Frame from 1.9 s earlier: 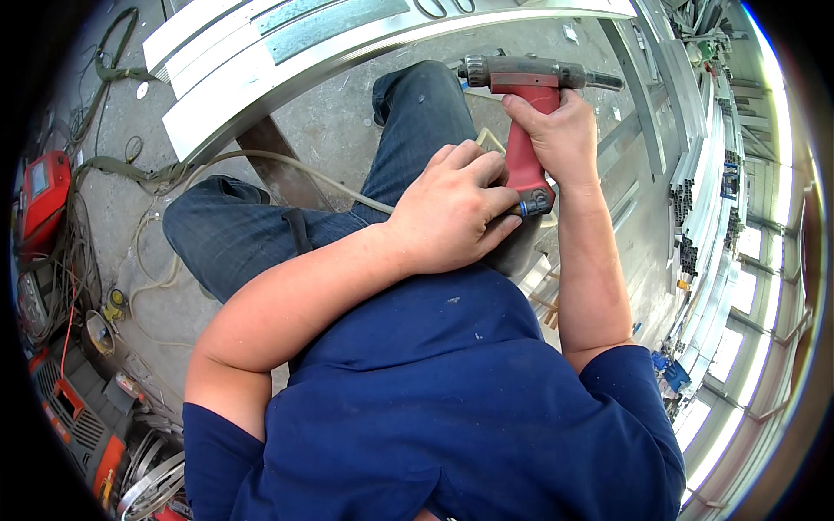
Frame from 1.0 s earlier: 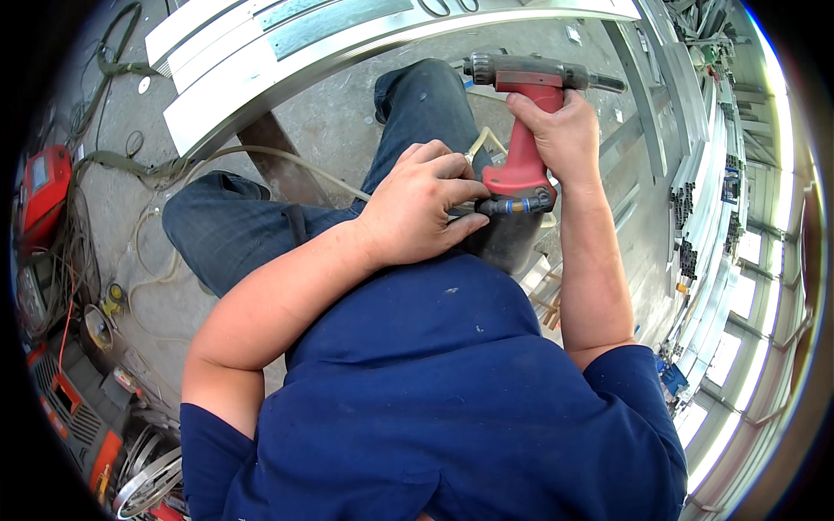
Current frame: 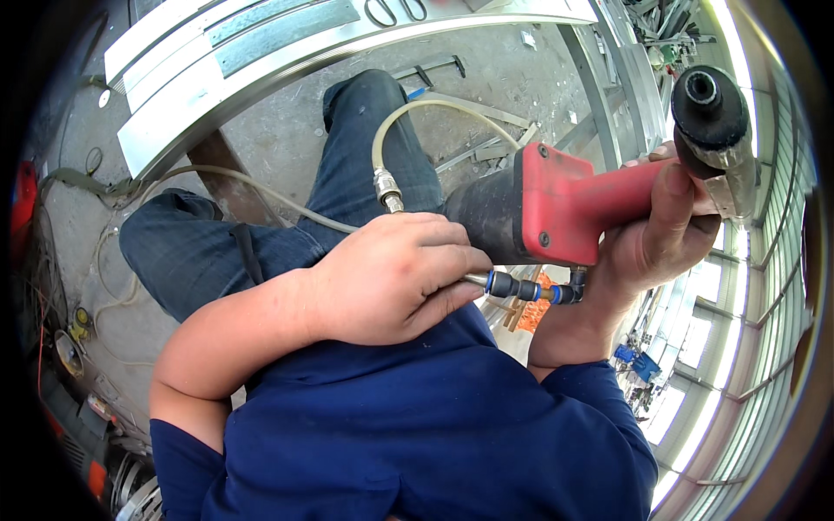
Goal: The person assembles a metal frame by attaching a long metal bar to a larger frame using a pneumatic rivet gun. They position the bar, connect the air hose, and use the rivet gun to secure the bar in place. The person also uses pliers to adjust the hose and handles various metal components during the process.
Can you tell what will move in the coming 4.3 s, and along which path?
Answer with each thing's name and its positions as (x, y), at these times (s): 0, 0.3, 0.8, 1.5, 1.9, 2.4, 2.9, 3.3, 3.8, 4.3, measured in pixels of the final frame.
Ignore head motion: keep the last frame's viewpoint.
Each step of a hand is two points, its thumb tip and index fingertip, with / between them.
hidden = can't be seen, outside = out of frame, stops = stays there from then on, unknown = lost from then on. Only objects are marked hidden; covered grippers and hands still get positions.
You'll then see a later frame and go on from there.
red and black pneumatic rivet gun: (602, 198) (597, 199) (598, 201) (645, 239) (533, 241) (642, 183) (607, 236) (577, 205) (527, 230) (481, 249)
translucent beige air hose: (300, 208) (295, 208) (296, 213) (352, 189) (343, 217) (329, 199) (346, 193) (277, 150) (408, 88) (326, 68)
left hand: (468, 290)/(484, 266) (463, 288)/(471, 267) (475, 291)/(487, 273) (296, 197)/(283, 158) (286, 207)/(274, 205) (425, 218)/(411, 208) (281, 208)/(278, 163) (370, 63)/(360, 81) (362, 148)/(367, 108) (233, 205)/(225, 182)
right hand: (677, 159)/(666, 178) (670, 155)/(663, 164) (661, 150)/(656, 147) (640, 210)/(654, 200) (558, 213)/(562, 205) (674, 205)/(663, 195) (609, 211)/(623, 193) (568, 206)/(579, 179) (514, 237)/(529, 208) (486, 233)/(488, 235)

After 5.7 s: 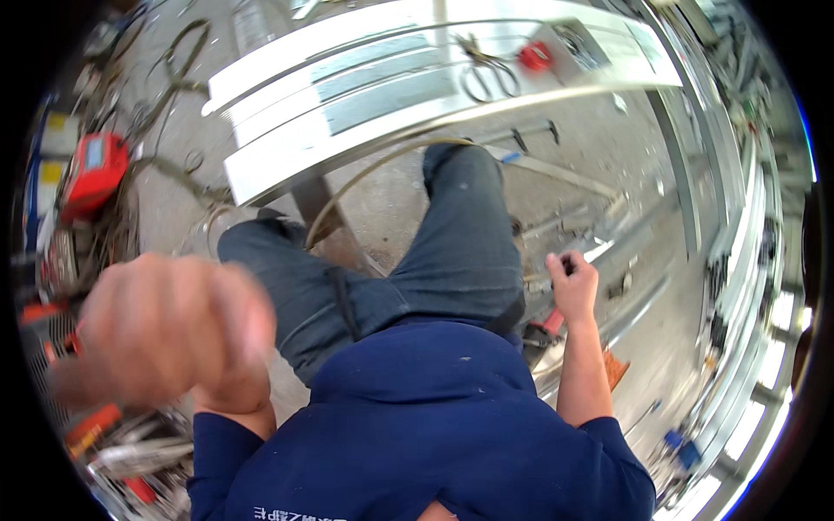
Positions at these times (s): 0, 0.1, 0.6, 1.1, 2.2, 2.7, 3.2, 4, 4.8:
long narrow metal bar: hidden hidden hidden hidden outside (178, 99) (108, 150) (265, 135) (304, 248)
right hand: (549, 263)/(557, 270) (499, 265)/(515, 269) (471, 260)/(491, 265) (473, 248)/(491, 251) (494, 27)/(497, 28) (299, 259)/(293, 184) (460, 188)/(457, 172) (461, 103)/(432, 90) (394, 141)/(435, 104)

